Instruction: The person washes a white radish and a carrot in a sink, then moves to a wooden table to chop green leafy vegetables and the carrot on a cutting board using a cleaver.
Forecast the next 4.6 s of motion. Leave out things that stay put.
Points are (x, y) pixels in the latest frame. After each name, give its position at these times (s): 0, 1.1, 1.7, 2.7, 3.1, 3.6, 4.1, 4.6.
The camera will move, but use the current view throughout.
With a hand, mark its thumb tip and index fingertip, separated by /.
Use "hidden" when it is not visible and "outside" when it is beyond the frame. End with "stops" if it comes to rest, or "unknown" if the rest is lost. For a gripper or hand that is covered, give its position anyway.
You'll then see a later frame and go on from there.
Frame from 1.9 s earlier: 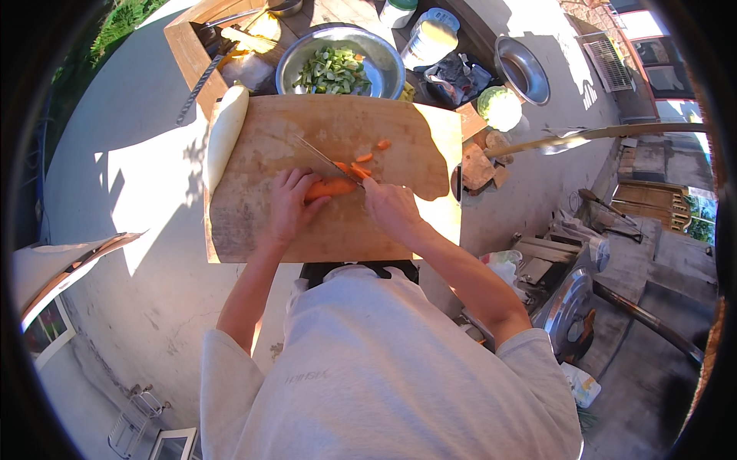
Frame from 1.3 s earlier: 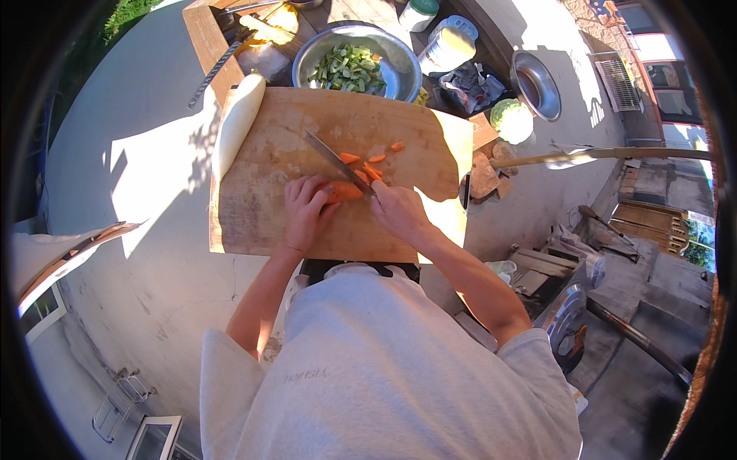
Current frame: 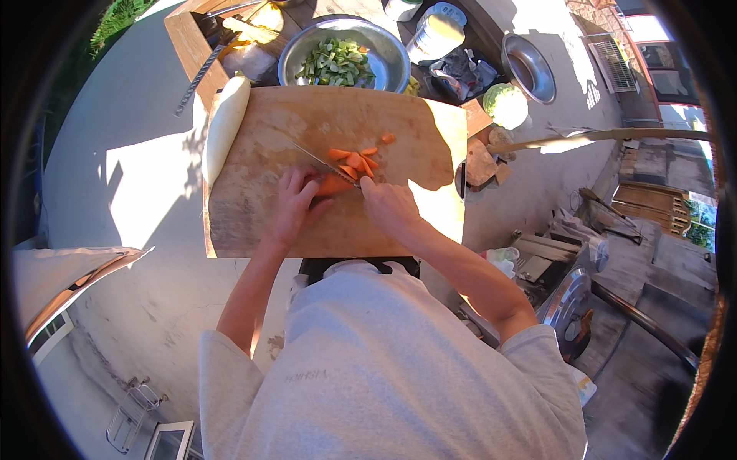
steel cleaver: (333, 168) (328, 171) (364, 183) (341, 169) (323, 166) (357, 170) (330, 151) (326, 161)
left hand: (324, 197)/(323, 181) (322, 207)/(326, 189) (330, 191)/(330, 175) (331, 207)/(332, 198) (332, 207)/(331, 193) (328, 188)/(325, 169) (324, 202)/(322, 183) (325, 207)/(326, 191)
right hand: (374, 199)/(379, 196) (369, 203)/(375, 200) (395, 222)/(404, 219) (377, 207)/(383, 204) (357, 200)/(363, 196) (389, 209)/(395, 205) (366, 189)/(373, 188) (359, 196)/(367, 193)

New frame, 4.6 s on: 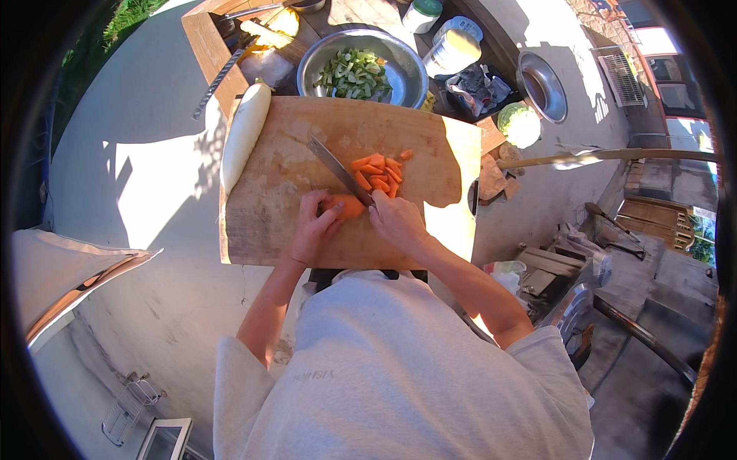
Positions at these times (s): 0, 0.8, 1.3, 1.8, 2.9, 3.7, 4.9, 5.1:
steel cleaver: (344, 175) (361, 174) (361, 191) (375, 213) (363, 201) (336, 188) (373, 175) (381, 203)
carrot: (344, 207) (344, 206) (348, 203) (346, 210) (345, 205) (343, 215) (358, 199) (358, 201)
left hand: (341, 220)/(343, 205) (339, 217)/(340, 191) (340, 216)/(343, 197) (342, 226)/(337, 205) (338, 217)/(342, 205) (342, 227)/(339, 210) (354, 218)/(361, 203) (354, 218)/(361, 204)
right hand: (376, 211)/(383, 208) (389, 212)/(395, 210) (393, 226)/(399, 224) (410, 247)/(415, 243) (395, 238)/(402, 236) (370, 221)/(376, 218) (400, 220)/(407, 218) (415, 241)/(422, 239)

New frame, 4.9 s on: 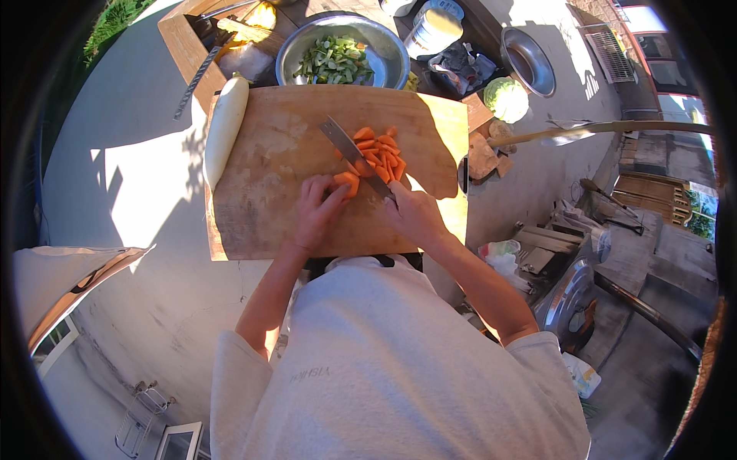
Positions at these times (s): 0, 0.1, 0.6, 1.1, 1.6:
steel cleaver: (357, 159) (368, 186) (341, 155) (350, 170) (356, 173)
carrot: (344, 184) (344, 186) (343, 187) (338, 183) (331, 192)
left hand: (342, 203)/(347, 188) (342, 204)/(347, 189) (343, 201)/(341, 184) (341, 194)/(333, 176) (332, 206)/(331, 195)
right hand: (388, 202)/(395, 200) (405, 222)/(412, 220) (373, 196)/(380, 192) (381, 207)/(387, 204) (386, 213)/(392, 211)

